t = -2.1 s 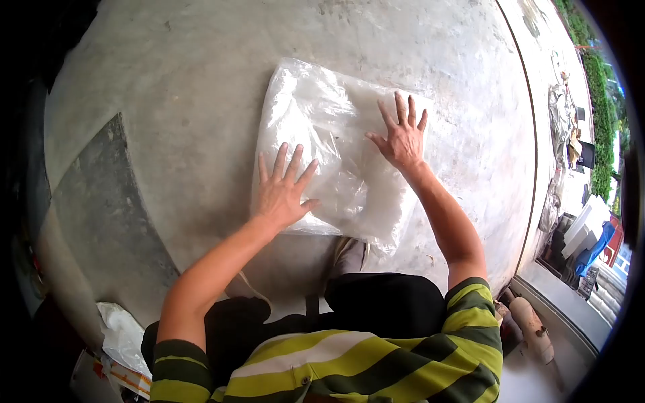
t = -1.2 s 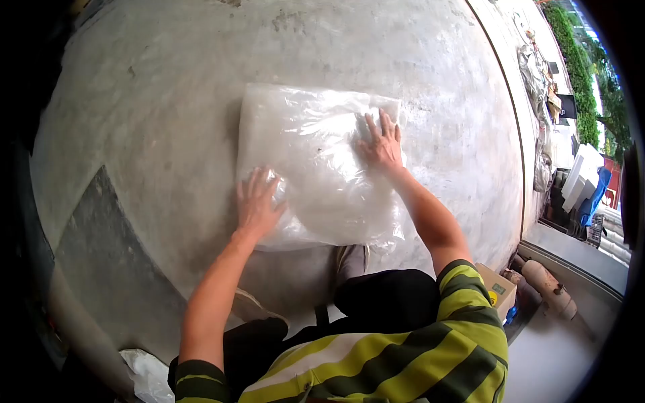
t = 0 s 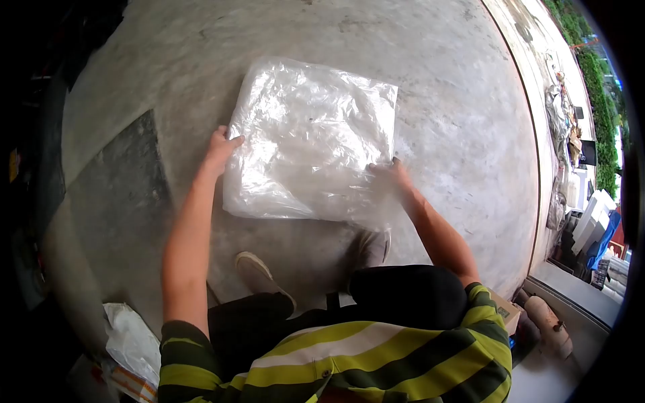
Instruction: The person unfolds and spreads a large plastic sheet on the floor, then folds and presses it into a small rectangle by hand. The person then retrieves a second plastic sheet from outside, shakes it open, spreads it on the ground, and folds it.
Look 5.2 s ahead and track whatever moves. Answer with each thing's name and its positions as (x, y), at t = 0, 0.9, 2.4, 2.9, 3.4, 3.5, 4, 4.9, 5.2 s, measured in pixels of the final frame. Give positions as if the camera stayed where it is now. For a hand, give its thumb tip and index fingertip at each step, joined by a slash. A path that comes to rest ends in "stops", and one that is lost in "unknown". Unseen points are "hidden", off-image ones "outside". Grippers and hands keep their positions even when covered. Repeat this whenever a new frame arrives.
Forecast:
folded clear plastic sheet: (312, 143) (323, 143) (356, 151) (339, 153) (341, 152) (342, 150) (346, 156) (346, 150) (349, 141)
left hand: (243, 135)/(238, 127) (258, 117)/(255, 108) (387, 185)/(389, 172) (368, 201)/(373, 181) (360, 219)/(369, 190) stops
right hand: (371, 164)/(388, 157) (307, 146)/(308, 122) (374, 176)/(382, 160) (347, 129)/(349, 99) (339, 130)/(339, 103) (340, 131)/(339, 104) unknown

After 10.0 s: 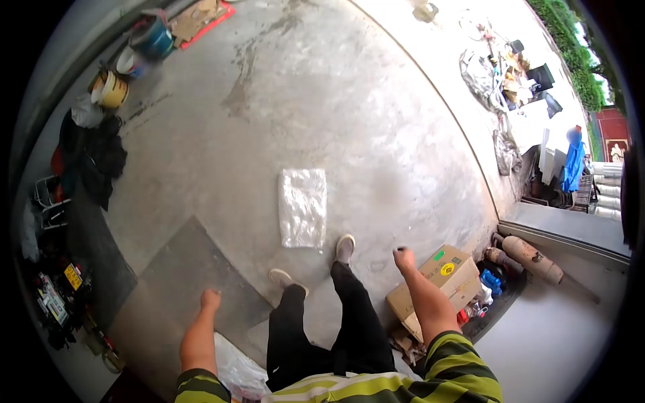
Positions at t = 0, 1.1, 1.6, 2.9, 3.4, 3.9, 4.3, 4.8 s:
folded clear plastic sheet: (303, 208) (303, 208) (303, 208) (303, 208) (303, 208) (307, 214) (260, 186) (150, 128)
left hand: (221, 289)/(218, 289) (319, 74)/(314, 69) unknown
right hand: (391, 251)/(396, 248) (473, 188)/(468, 193) (483, 78)/(482, 84) outside (302, 155)/(295, 151) (291, 188)/(289, 184) (249, 175)/(238, 173) (121, 142)/(115, 139)

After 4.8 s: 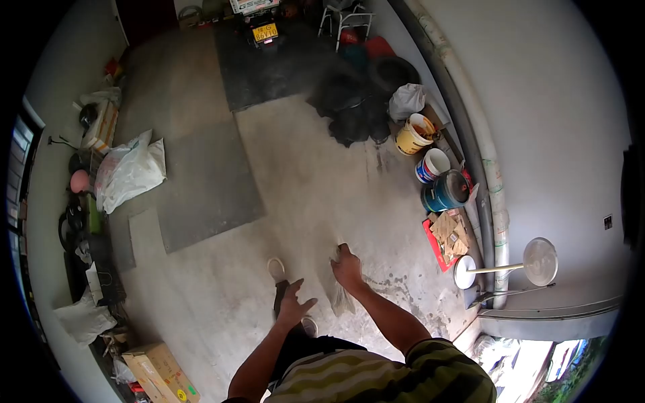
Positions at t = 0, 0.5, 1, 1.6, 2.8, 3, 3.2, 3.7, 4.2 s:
folded clear plastic sheet: (336, 277) (317, 160) (342, 109) (373, 85) (367, 50) stops
left hand: (313, 299)/(300, 280) (309, 146)/(313, 119) (348, 84)/(351, 73) (238, 89)/(238, 90) (306, 11)/(302, 12) (311, 10)/(307, 12) (315, 11)/(314, 13) (331, 23)/(332, 26) (372, 3)/(376, 6)
right hand: (333, 257)/(340, 248) (318, 129)/(328, 128) (356, 83)/(352, 90) (384, 67)/(384, 72) (381, 46)/(385, 48) (365, 56)/(365, 58) (360, 61)/(359, 64) (305, 63)/(302, 62) (285, 69)/(282, 76)

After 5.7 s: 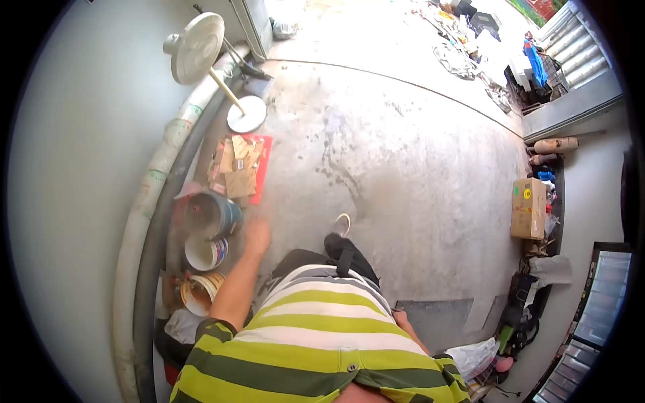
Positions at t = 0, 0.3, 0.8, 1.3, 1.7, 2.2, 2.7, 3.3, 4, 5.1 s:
left hand: (272, 231)/(266, 221) (236, 250)/(235, 256) (288, 42)/(286, 44) (299, 28)/(296, 33) (302, 3)/(301, 7) outside outside outside outside outside
right hand: (387, 306)/(388, 305) (425, 178)/(426, 178) (394, 110)/(395, 115) (402, 26)/(405, 30) outside outside outside outside outside outside

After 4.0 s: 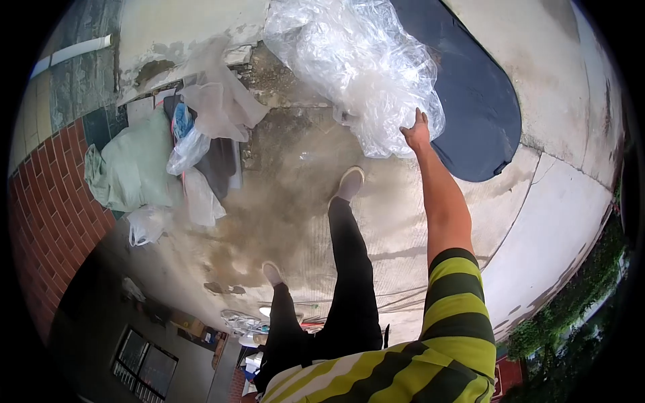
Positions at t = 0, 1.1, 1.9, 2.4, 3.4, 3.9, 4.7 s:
large crumpled clear plastic sheet: (358, 71) hidden outside outside outside outside (157, 392)
left hand: (261, 377)/(263, 375) (234, 319)/(235, 314) (193, 317)/(196, 314) (189, 327)/(188, 315) unknown

